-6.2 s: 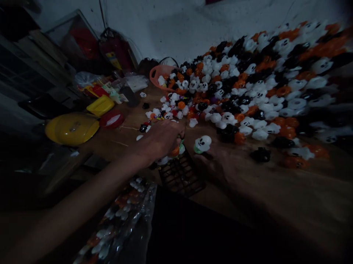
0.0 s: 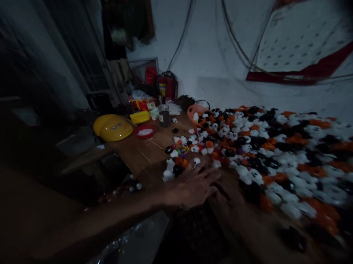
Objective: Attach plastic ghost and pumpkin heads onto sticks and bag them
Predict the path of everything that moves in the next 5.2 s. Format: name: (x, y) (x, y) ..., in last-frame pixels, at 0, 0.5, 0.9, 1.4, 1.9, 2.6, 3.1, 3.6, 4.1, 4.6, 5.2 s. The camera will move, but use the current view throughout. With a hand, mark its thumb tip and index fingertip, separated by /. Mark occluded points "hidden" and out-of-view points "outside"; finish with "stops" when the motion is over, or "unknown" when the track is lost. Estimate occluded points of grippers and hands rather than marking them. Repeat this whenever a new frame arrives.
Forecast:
white skull toy with red collar: hidden hidden hidden (205, 145) (233, 217) (215, 214) (220, 223) (230, 223) (215, 231) (233, 218) (215, 224)
white-headed toy with candy stick: hidden hidden hidden (158, 140) (180, 247) (182, 259) (180, 237) (174, 251) (175, 234) (176, 230) (176, 236)
left hand: (217, 191)/(222, 177) (175, 138)/(175, 137) unknown
right hand: (215, 191)/(210, 180) (222, 154)/(219, 151) (178, 143)/(179, 144) (207, 149)/(207, 147) (224, 228)/(222, 222) (205, 224)/(205, 220) (207, 230)/(208, 223) (212, 230)/(214, 226) (208, 234)/(209, 229) (211, 227)/(214, 224) (203, 235)/(204, 232)

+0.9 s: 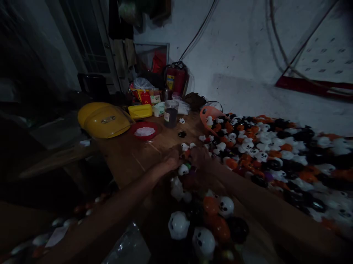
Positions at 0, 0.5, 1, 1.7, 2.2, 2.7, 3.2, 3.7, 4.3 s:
white skull toy with red collar: hidden (235, 170) outside outside outside outside outside outside outside
white-headed toy with candy stick: hidden (166, 151) outside outside outside outside outside outside outside
right hand: (189, 154)/(190, 155) (243, 179)/(240, 174) outside outside outside outside outside outside outside

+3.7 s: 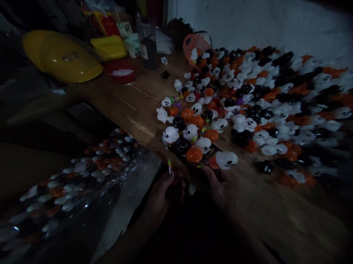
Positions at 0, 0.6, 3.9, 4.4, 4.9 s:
white skull toy with red collar: (225, 159) (209, 164) hidden (204, 146) (204, 146)
white skull toy with green collar: (167, 102) (167, 102) (167, 102) (167, 102) (162, 88)
left hand: (172, 174)/(181, 176) (177, 179)/(181, 183) (214, 173)/(213, 165) (207, 158)/(213, 150) (215, 166)/(224, 155)
right hand: (205, 167)/(206, 164) (198, 172)/(197, 171) unknown

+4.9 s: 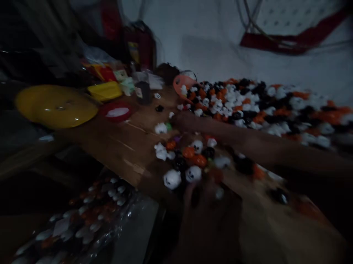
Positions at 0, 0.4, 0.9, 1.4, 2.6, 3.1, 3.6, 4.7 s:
white-headed toy with candy stick: hidden hidden (222, 231) (225, 229) hidden hidden (218, 224) (218, 224)
white skull toy with green collar: (162, 128) (247, 187) (219, 192) (222, 197) hidden hidden (224, 208) (224, 208)
orange pumpkin toy with purple collar: (172, 144) (172, 144) (172, 144) (172, 144) (172, 144) (171, 142) hidden (221, 194)
left hand: (235, 217)/(241, 200) (230, 226)/(239, 202) (236, 224)/(238, 207) (242, 230)/(240, 205) (230, 204)/(233, 199) (223, 196)/(226, 192) (230, 215)/(240, 201) (229, 215)/(245, 210)
right hand: (173, 112)/(176, 120) (245, 197)/(240, 191) (220, 206)/(220, 207) (224, 206)/(221, 206) (232, 141)/(224, 141) (181, 137)/(180, 137) unknown

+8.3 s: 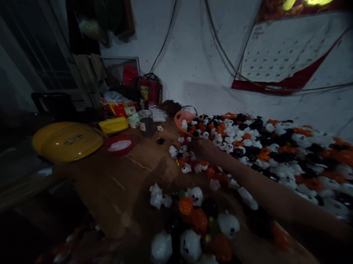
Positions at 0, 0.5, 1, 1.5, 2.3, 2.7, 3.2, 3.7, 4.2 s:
orange pumpkin toy with purple collar: hidden hidden hidden hidden hidden outside outside outside (252, 257)
right hand: (192, 147)/(190, 149) (191, 156)/(190, 156) (278, 216)/(266, 209) outside outside outside unknown

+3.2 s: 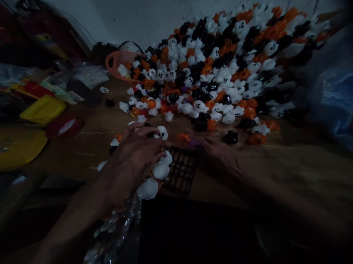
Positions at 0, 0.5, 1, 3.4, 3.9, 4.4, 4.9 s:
orange pumpkin toy with purple collar: (192, 135) (176, 147) (172, 145) (166, 155) stops
white ghost toy with purple collar: hidden hidden hidden hidden hidden (126, 88) (83, 102)
black-headed toy with white collar: hidden hidden hidden hidden hidden (140, 59) (181, 141)

